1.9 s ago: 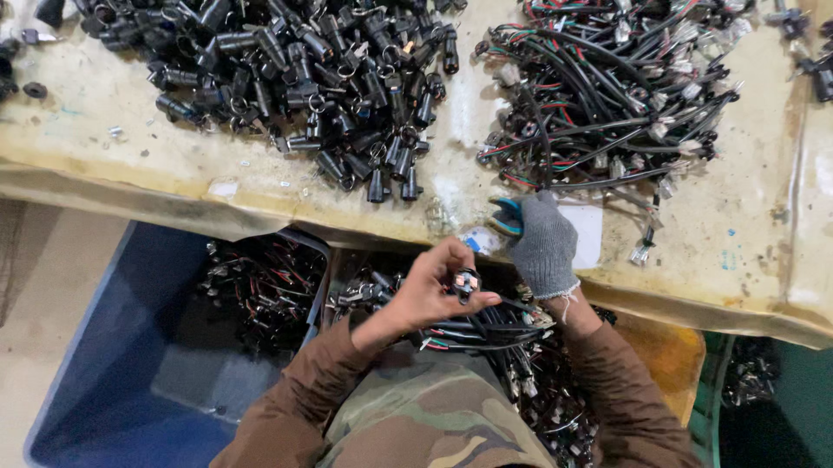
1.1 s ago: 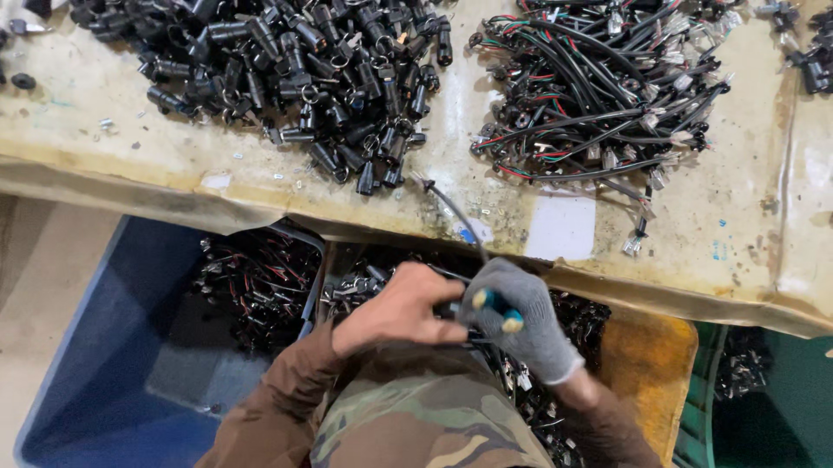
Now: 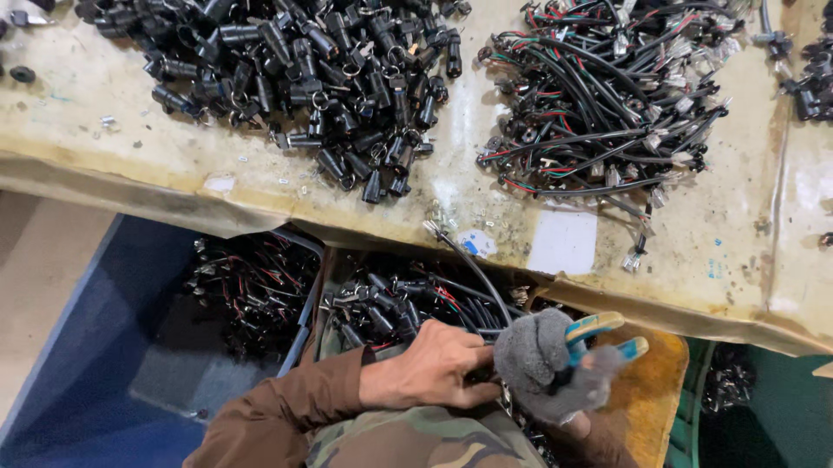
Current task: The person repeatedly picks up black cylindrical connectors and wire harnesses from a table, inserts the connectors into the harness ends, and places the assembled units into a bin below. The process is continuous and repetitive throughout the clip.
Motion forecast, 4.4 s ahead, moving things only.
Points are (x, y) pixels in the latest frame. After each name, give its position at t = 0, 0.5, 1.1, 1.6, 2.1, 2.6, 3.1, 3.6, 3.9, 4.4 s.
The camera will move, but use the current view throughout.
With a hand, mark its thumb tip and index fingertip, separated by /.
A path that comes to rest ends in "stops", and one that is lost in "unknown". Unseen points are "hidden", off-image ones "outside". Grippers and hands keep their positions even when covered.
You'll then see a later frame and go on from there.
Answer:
blue and yellow handled pliers: (592, 342) (553, 358) (539, 208) (506, 217) (532, 253) (506, 307) (527, 337) (584, 360) (596, 176) (558, 207)
black cylindrical connector: (479, 373) (462, 358) hidden hidden hidden hidden hidden hidden hidden hidden
black cylindrical connector: hidden hidden hidden (398, 161) (462, 291) (455, 300) (459, 319) (477, 355) (425, 346) hidden
black wire harness: hidden hidden (602, 202) (602, 211) (607, 222) (509, 227) (512, 239) (509, 263) (495, 335) hidden
left hand: (491, 391)/(495, 361) (487, 380)/(489, 357) (422, 279)/(424, 238) (414, 168)/(396, 148) (480, 321)/(480, 290) (470, 322)/(469, 294) (473, 330)/(469, 314) (499, 373)/(499, 348) (425, 372)/(447, 353) (422, 175)/(408, 139)
right hand: (595, 361)/(560, 368) (520, 358)/(511, 356) (519, 195)/(518, 193) (504, 232)/(514, 201) (505, 248)/(521, 238) (472, 294)/(487, 280) (481, 317)/(498, 317) (572, 392)/(540, 376) (557, 173)/(579, 164) (540, 195)/(538, 200)

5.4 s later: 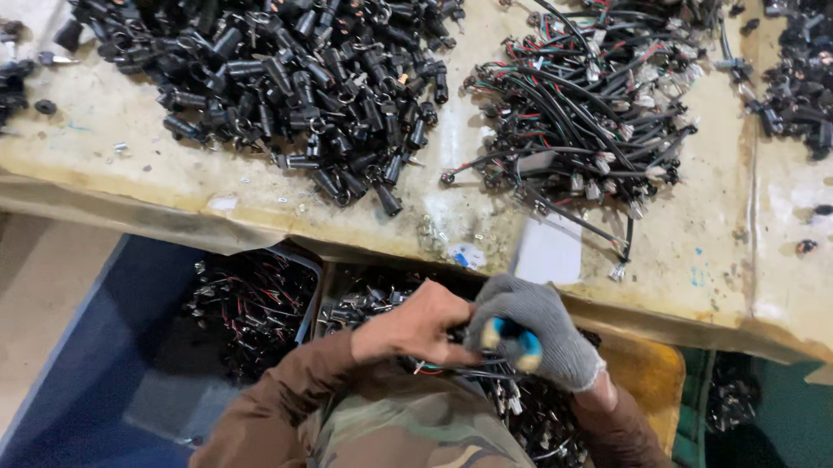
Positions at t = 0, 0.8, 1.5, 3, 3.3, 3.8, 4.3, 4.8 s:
blue and yellow handled pliers: (509, 342) (566, 340) (446, 187) (578, 350) (559, 356) (546, 286) (509, 177) (576, 153)
black cylindrical connector: (457, 334) (469, 382) hidden hidden hidden hidden hidden hidden
black wire harness: (518, 247) (489, 285) hidden hidden hidden hidden hidden hidden
black cylindrical connector: hidden hidden hidden (454, 353) (459, 369) (424, 348) hidden hidden
black wire harness: (488, 160) (488, 160) (418, 167) (486, 271) (493, 278) (478, 291) hidden hidden
left hand: (476, 361)/(475, 330) (484, 398)/(480, 373) (411, 349)/(441, 327) (469, 360)/(476, 336) (481, 382)/(479, 364) (425, 367)/(445, 355) (430, 314)/(452, 296) (431, 132)/(442, 121)
right hand: (502, 335)/(498, 319) (566, 349)/(535, 365) (443, 188)/(445, 174) (546, 380)/(530, 353) (548, 367)/(517, 375) (515, 291)/(506, 301) (495, 168)/(508, 165) (545, 146)/(547, 138)

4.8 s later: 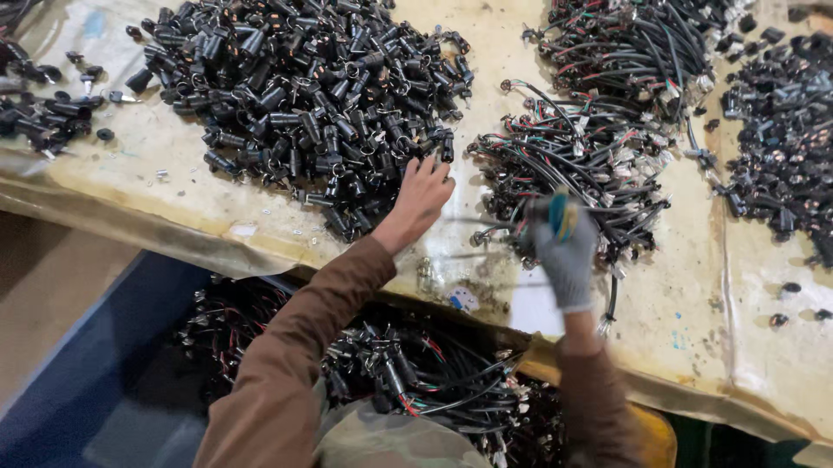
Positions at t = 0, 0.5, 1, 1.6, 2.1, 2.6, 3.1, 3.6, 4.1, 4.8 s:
blue and yellow handled pliers: (561, 216) (492, 331) (593, 376) (482, 284) (483, 290) (505, 335) (501, 337) (499, 325) (490, 262) (480, 351)
black cylindrical connector: hidden hidden hidden hidden (411, 214) (433, 316) (437, 334) (429, 311) (430, 312) (444, 385)
black wire harness: hidden hidden hidden hidden hidden hidden hidden hidden (573, 234) (458, 278)
left hand: (439, 193)/(449, 185) (529, 132)/(533, 128) (457, 154)/(449, 129) (414, 211)/(439, 201) (417, 230)/(423, 204) (457, 318)/(455, 303) (462, 321)/(454, 308) (453, 311)/(448, 294) (435, 322)/(443, 305) (445, 413)/(429, 382)
right hand: (535, 208)/(536, 202) (474, 314)/(474, 306) (561, 336)/(565, 329) (476, 300)/(492, 276) (470, 292)/(486, 286) (466, 321)/(484, 308) (469, 320)/(478, 311) (475, 313)/(484, 300) (488, 276)/(498, 268) (462, 379)/(459, 349)

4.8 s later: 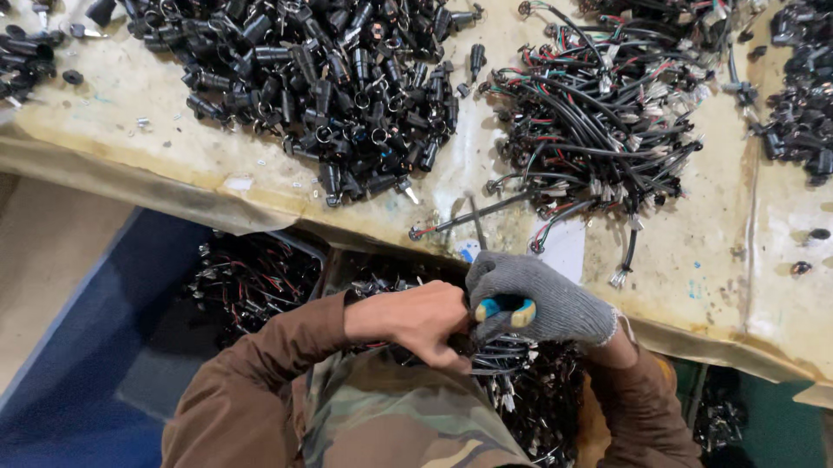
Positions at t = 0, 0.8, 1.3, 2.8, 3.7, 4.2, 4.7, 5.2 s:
blue and yellow handled pliers: (502, 311) (500, 317) (619, 348) (564, 339) (416, 226) (426, 230) (541, 315) (526, 309)
black cylindrical connector: (461, 341) (451, 331) (463, 325) (400, 375) hidden hidden hidden hidden
black wire harness: (478, 231) (473, 233) (490, 253) (450, 403) hidden hidden hidden hidden
black cylindrical connector: hidden hidden hidden hidden (401, 167) (392, 215) (423, 266) (442, 298)
black wire harness: (471, 216) (471, 216) (471, 216) (471, 216) (498, 200) (498, 198) (516, 241) (524, 238)
left hand: (462, 368)/(444, 338) (453, 353)/(440, 326) (476, 338)/(469, 325) (406, 402)/(412, 379) (398, 190)/(390, 162) (416, 225)/(392, 198) (413, 268)/(433, 264) (456, 314)/(462, 295)
right hand: (483, 339)/(480, 308) (478, 338)/(483, 311) (544, 338)/(561, 325) (500, 356)/(506, 349) (411, 241)/(428, 222) (423, 230)/(429, 217) (488, 309)/(501, 288) (473, 305)/(488, 284)

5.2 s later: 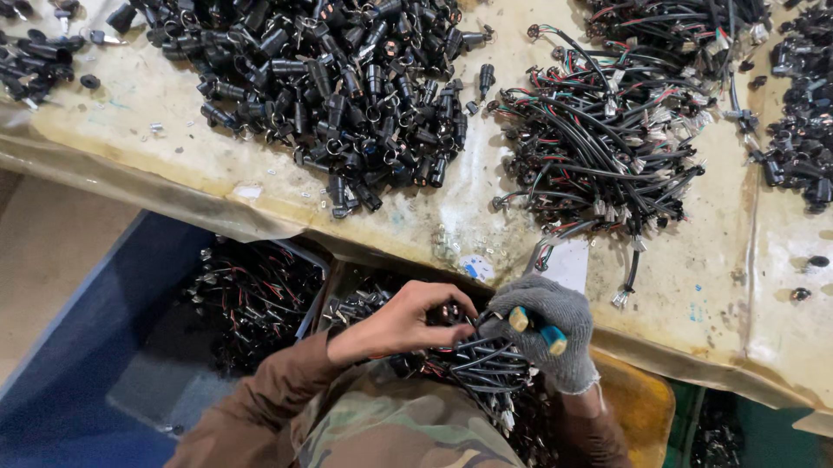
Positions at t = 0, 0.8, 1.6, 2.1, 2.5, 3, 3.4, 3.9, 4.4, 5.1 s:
blue and yellow handled pliers: (534, 329) (496, 311) (500, 289) (491, 297) (518, 295) (540, 309) (556, 303) (485, 325) (588, 332) (584, 352)
black cylindrical connector: (449, 313) (447, 314) (438, 293) (449, 296) (438, 282) (439, 308) (443, 304) (444, 326) (463, 338) (459, 341)
black wire harness: (534, 257) (503, 251) (496, 237) (490, 234) (496, 235) (496, 242) (478, 268) (502, 251) (485, 271) (509, 283)
left hand: (462, 331)/(469, 311) (455, 336)/(440, 309) (454, 289)/(453, 271) (456, 293)/(454, 277) (464, 293)/(451, 272) (448, 330)/(449, 301) (455, 321)/(465, 307) (448, 344)/(439, 321) (471, 346)/(459, 333) (458, 359)/(461, 342)
right hand: (481, 322)/(496, 302) (464, 318)/(473, 297) (472, 279)/(475, 266) (469, 285)/(476, 275) (486, 278)/(489, 271) (499, 291)/(506, 279) (512, 295)/(514, 295) (462, 325)/(464, 308) (604, 357)/(571, 326) (551, 357)/(540, 340)

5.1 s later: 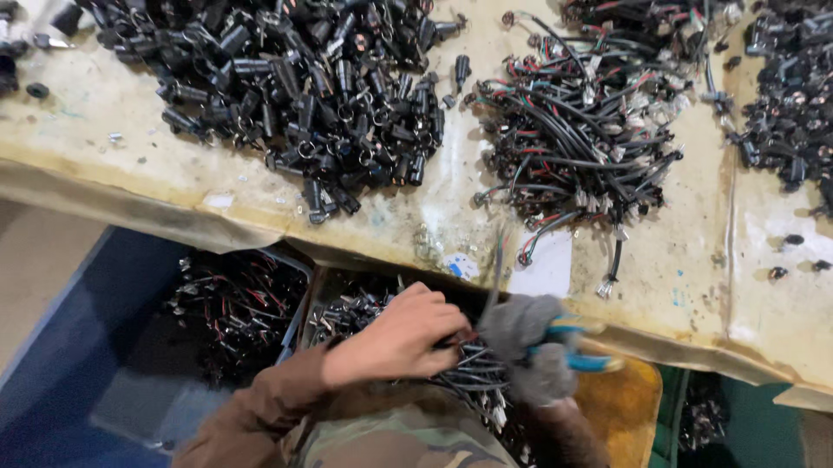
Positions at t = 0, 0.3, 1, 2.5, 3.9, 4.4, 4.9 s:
blue and yellow handled pliers: (573, 346) (507, 193) (646, 157) (537, 268) (583, 329) (506, 318) (576, 373)
black wire harness: (496, 279) (468, 364) hidden hidden hidden hidden hidden
black cylindrical connector: (461, 70) (461, 70) hidden (452, 278) (473, 348) (462, 319) (466, 375)
black wire harness: hidden hidden hidden (557, 189) (486, 268) (477, 249) (484, 290)
left hand: (448, 356)/(451, 339) (389, 395)/(437, 375) (483, 73)/(486, 42) (465, 304)/(468, 275) (481, 367)/(478, 351) (471, 331)/(459, 317) (480, 390)/(481, 366)
right hand: (540, 352)/(529, 335) (483, 194)/(497, 179) (600, 139)/(604, 149) (496, 262)/(507, 244) (552, 343)/(543, 340) (476, 313)/(485, 305) (561, 371)/(524, 377)

